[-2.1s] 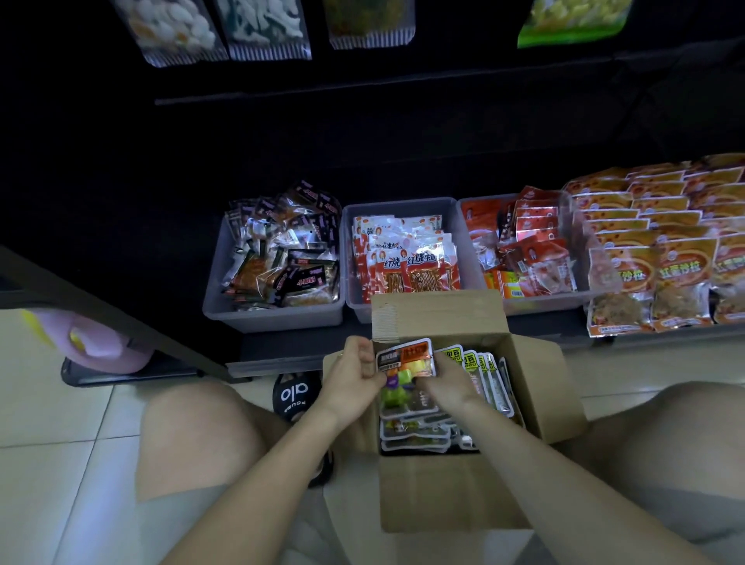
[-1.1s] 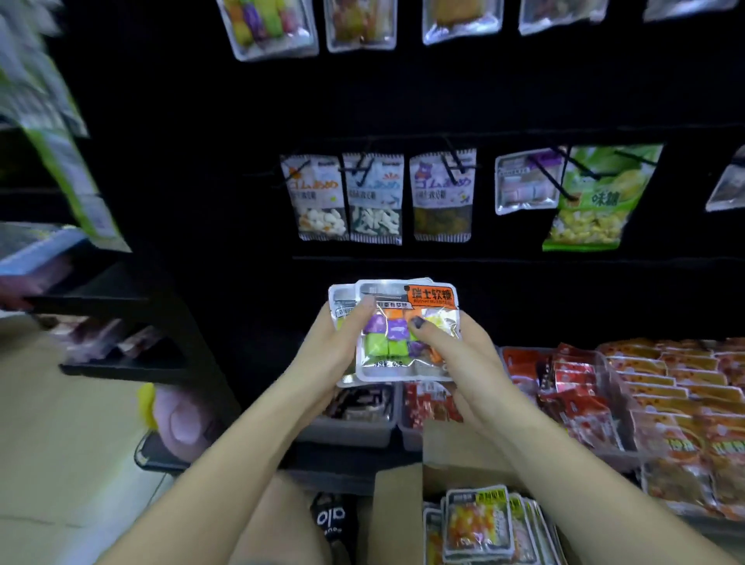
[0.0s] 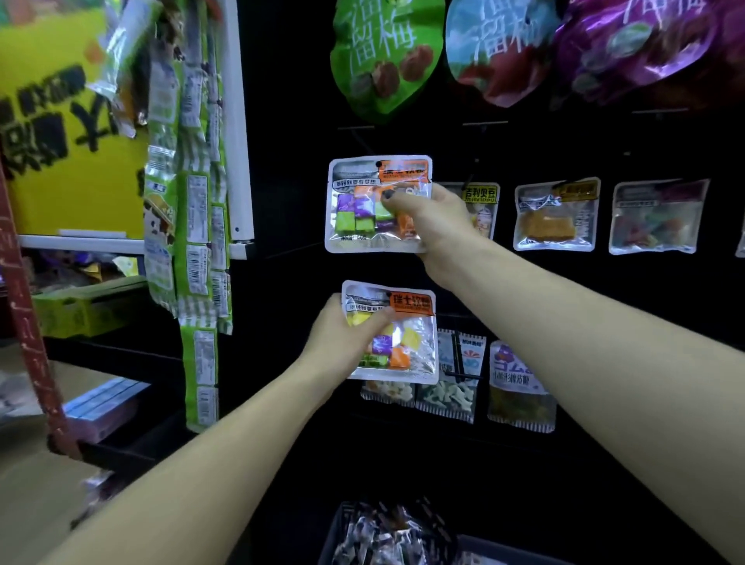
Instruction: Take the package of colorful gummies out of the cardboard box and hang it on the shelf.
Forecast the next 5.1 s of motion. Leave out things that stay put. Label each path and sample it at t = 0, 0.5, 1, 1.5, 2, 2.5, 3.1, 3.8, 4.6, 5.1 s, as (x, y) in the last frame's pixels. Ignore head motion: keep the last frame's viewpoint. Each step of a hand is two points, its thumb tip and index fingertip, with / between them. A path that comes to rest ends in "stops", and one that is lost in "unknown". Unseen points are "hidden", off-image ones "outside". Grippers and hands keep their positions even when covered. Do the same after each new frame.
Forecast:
orange-label cube gummy packet: (378, 205) (358, 212) (369, 217) (365, 206) (365, 206) (365, 206) hidden hidden hidden hidden
orange-label cube gummy packet: (390, 333) (393, 339) (394, 341) (368, 307) (368, 273) (388, 238) (365, 203) (380, 210) hidden hidden
orange-label cube gummy packet: hidden hidden hidden hidden hidden (339, 288) (340, 293) (345, 286) (371, 215) (368, 204)
left hand: (391, 306)/(376, 295) (387, 311)/(382, 306) (386, 314)/(384, 311) (363, 282)/(357, 285) (337, 233)/(339, 266) (317, 242)/(311, 266) (321, 266)/(322, 274) (334, 279)/(332, 263) (354, 211)/(344, 206) (345, 193)/(330, 186)
right hand: (383, 206)/(388, 197) (367, 205)/(372, 206) (377, 203)/(392, 218) (390, 242)/(409, 274) (380, 276)/(378, 268) (407, 238)/(411, 225) (381, 210)/(390, 200) (393, 213)/(406, 229) (393, 225)/(400, 221) (384, 216)/(392, 215)

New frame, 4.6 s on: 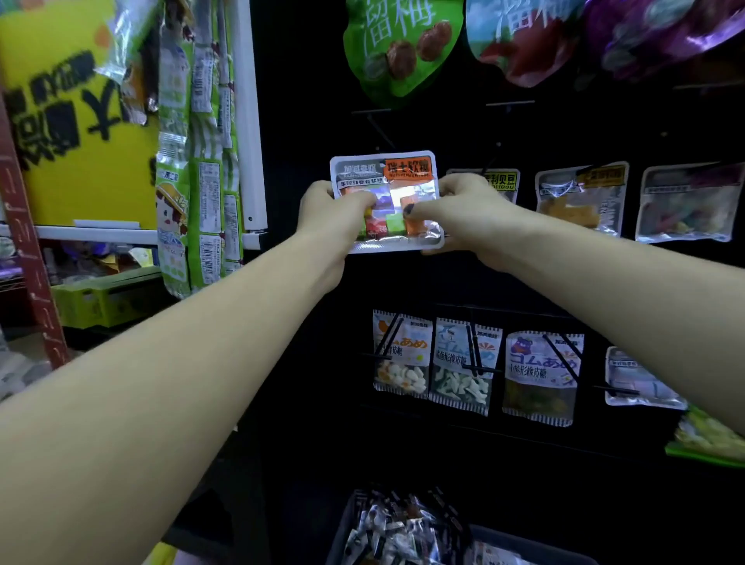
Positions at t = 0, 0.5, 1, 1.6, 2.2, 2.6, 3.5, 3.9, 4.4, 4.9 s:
left hand: (369, 199)/(358, 194) (359, 181)/(344, 174) (374, 191)/(356, 183) (373, 200)/(362, 195) (374, 209)/(337, 199) (497, 366)/(483, 333) outside outside outside outside
right hand: (409, 213)/(415, 209) (399, 204)/(407, 203) (403, 208)/(424, 196) (410, 209)/(425, 194) (418, 231)/(458, 213) (545, 363)/(536, 321) outside outside outside outside

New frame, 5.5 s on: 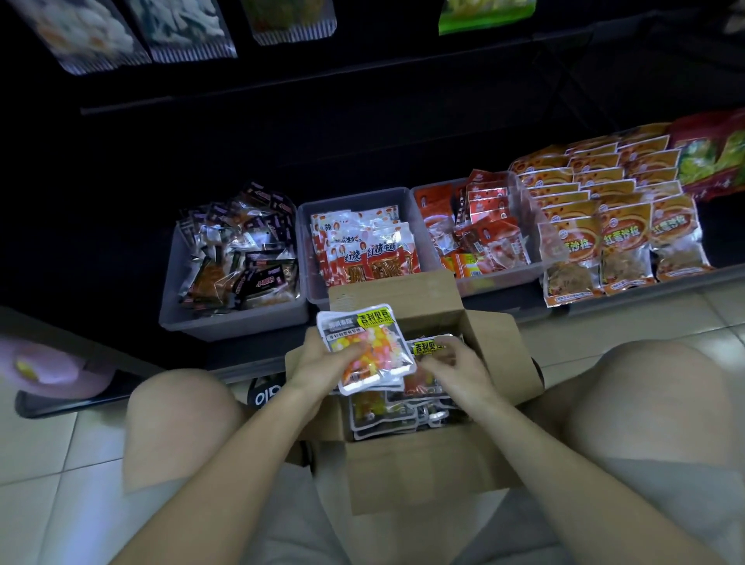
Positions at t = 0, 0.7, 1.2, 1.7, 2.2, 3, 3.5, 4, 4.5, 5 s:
yellow-label jelly bean packet: hidden hidden (413, 365) (410, 328) (309, 208) hidden hidden hidden hidden hidden
yellow-label jelly bean packet: (367, 348) (338, 357) (334, 356) (334, 336) (227, 242) hidden hidden hidden outside outside
left hand: (373, 340)/(347, 331) (335, 353)/(313, 342) (333, 353)/(310, 342) (332, 334)/(331, 314) (211, 230)/(216, 198) unknown
right hand: (412, 362)/(426, 348) (409, 375)/(444, 358) (414, 371)/(411, 353) (401, 324)/(389, 308) (303, 195)/(295, 198) outside unknown

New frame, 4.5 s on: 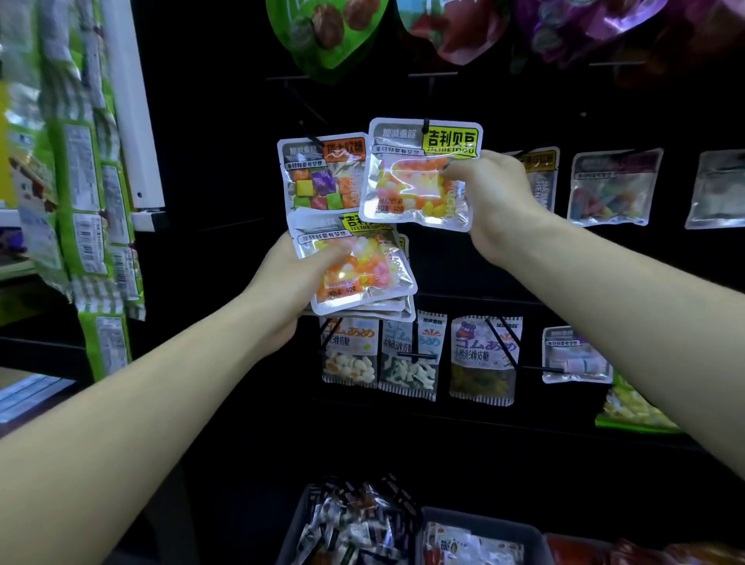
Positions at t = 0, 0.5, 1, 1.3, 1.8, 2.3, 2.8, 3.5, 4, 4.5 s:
yellow-label jelly bean packet: (353, 259) (367, 266) (380, 272) (380, 264) (429, 255) (432, 166) (422, 164) (419, 170) (417, 165) (424, 177)
yellow-label jelly bean packet: hidden hidden hidden hidden (376, 277) (347, 265) (345, 269) (354, 272) (348, 265) (347, 271)
right hand: (438, 180)/(434, 176) (434, 187)/(438, 190) (434, 193)/(442, 211) (425, 222)/(430, 256) (441, 264)/(449, 264) (439, 179)/(458, 173) (437, 181)/(442, 172) (436, 185)/(440, 182) (440, 178)/(441, 175) (444, 191)/(446, 189)

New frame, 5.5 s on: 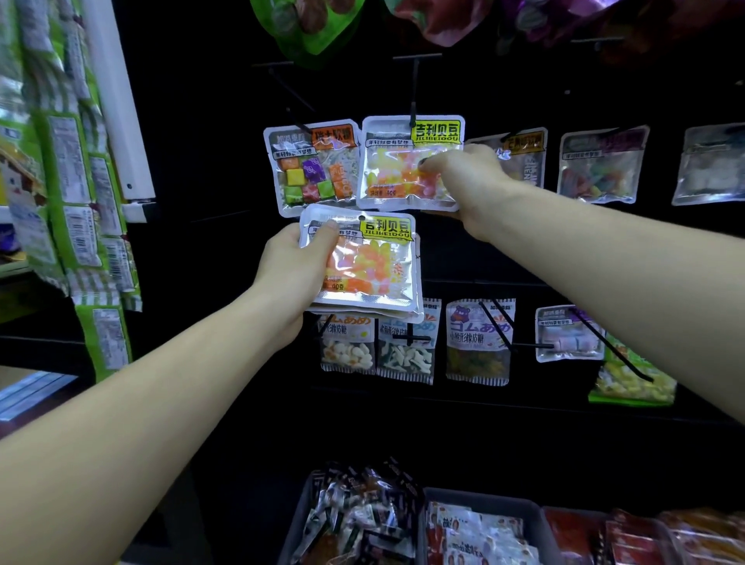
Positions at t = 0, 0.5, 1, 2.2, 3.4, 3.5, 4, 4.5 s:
yellow-label jelly bean packet: (360, 259) (366, 255) (372, 252) (425, 158) (411, 164) stops
yellow-label jelly bean packet: hidden hidden hidden (351, 261) (354, 259) (355, 262) (360, 264) (376, 254)
yellow-label jelly bean packet: hidden hidden hidden (417, 277) (419, 274) (419, 275) (416, 276) (434, 269)
right hand: (420, 164)/(437, 161) (418, 181)/(440, 174) (421, 189)/(434, 205) (434, 154)/(436, 147) (412, 150)/(438, 149) unknown

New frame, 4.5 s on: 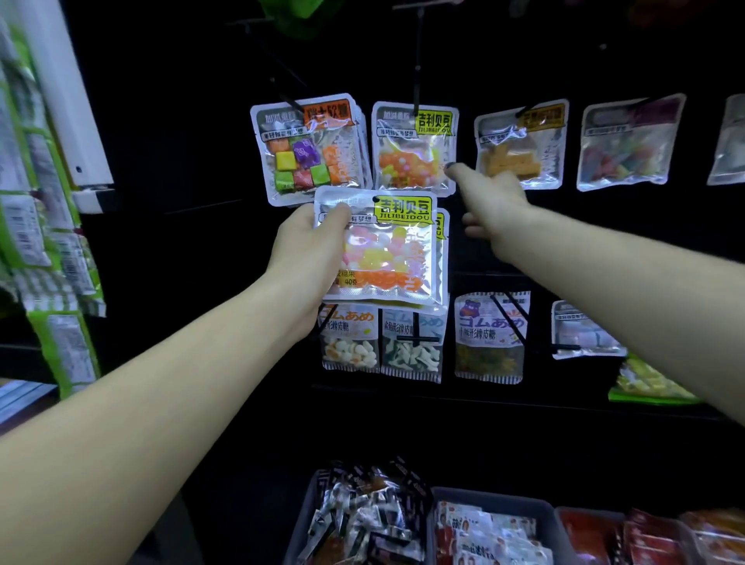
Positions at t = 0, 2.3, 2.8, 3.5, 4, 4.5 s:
yellow-label jelly bean packet: (376, 246) hidden (413, 147) hidden hidden hidden
yellow-label jelly bean packet: (441, 261) (365, 259) (372, 239) (418, 137) (417, 127) (415, 128)
left hand: (340, 203)/(347, 226) (337, 233)/(325, 223) (340, 211)/(326, 200) (386, 130)/(367, 98) (382, 129)/(368, 94) (381, 118)/(370, 89)

